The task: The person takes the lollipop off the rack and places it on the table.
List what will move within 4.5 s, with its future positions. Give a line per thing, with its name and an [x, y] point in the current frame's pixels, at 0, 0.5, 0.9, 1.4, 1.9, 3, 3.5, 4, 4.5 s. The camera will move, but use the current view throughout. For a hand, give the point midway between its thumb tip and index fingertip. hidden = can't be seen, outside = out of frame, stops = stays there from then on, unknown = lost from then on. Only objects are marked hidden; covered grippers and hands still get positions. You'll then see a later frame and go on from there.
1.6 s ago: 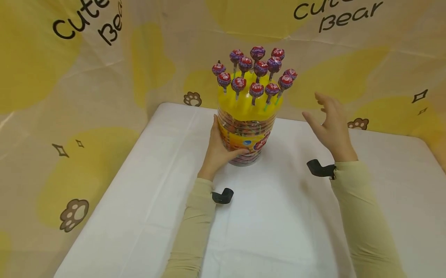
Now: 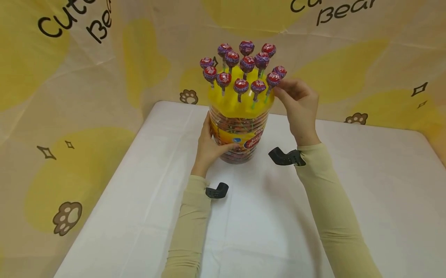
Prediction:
purple-red lollipop with yellow stick: [279, 73] [284, 69] [296, 72] [299, 104] [281, 132] [272, 144] stops
right hand: [273, 85] [276, 80] [285, 83] [290, 112] [278, 140] [271, 150] [272, 151] [273, 150] [274, 142]

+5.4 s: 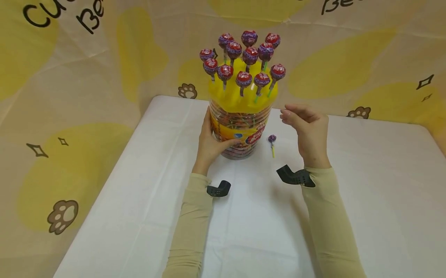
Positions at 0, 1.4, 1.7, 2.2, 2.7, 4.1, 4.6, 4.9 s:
purple-red lollipop with green stick: [277, 76] [275, 75] [276, 74] [281, 68] [285, 69] [293, 118] [288, 130] [284, 137]
right hand: [283, 108] [269, 87] [269, 86] [273, 81] [276, 83] [289, 126] [286, 138] [283, 143]

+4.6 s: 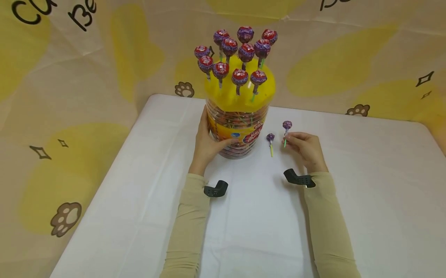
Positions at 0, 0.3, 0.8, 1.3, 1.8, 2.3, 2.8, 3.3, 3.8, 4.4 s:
purple-red lollipop with green stick: [286, 129] [283, 135] [282, 139] [281, 139] [281, 140] [281, 140] [280, 139] [279, 145] stops
right hand: [284, 136] [281, 142] [280, 145] [280, 146] [279, 147] [278, 147] [278, 147] [281, 145] [286, 132] [284, 102]

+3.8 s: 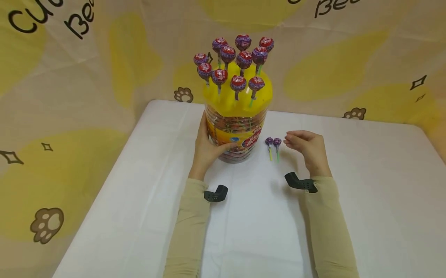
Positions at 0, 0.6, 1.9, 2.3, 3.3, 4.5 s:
purple-red lollipop with green stick: [266, 45] [266, 45] [264, 47] [267, 45] [287, 64] [291, 134]
right hand: [284, 136] [282, 106] [258, 64] [259, 62] [274, 76] [285, 142]

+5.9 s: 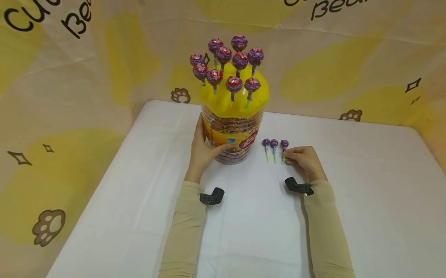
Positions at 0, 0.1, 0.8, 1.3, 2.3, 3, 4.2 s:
right hand: [283, 154] [282, 154] [282, 155] [284, 156] [285, 149] [281, 132] [260, 81]

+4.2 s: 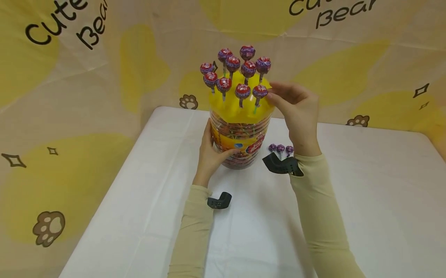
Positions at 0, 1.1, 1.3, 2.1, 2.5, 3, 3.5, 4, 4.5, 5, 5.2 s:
purple-red lollipop with yellow stick: [263, 68] [263, 67] [264, 64] [280, 70] [295, 92] [300, 110] [303, 125] [303, 135] [300, 147] [299, 153] [299, 154]
right hand: [267, 88] [257, 78] [258, 75] [270, 80] [282, 103] [290, 120] [294, 134] [295, 143] [294, 155] [294, 160] [294, 160]

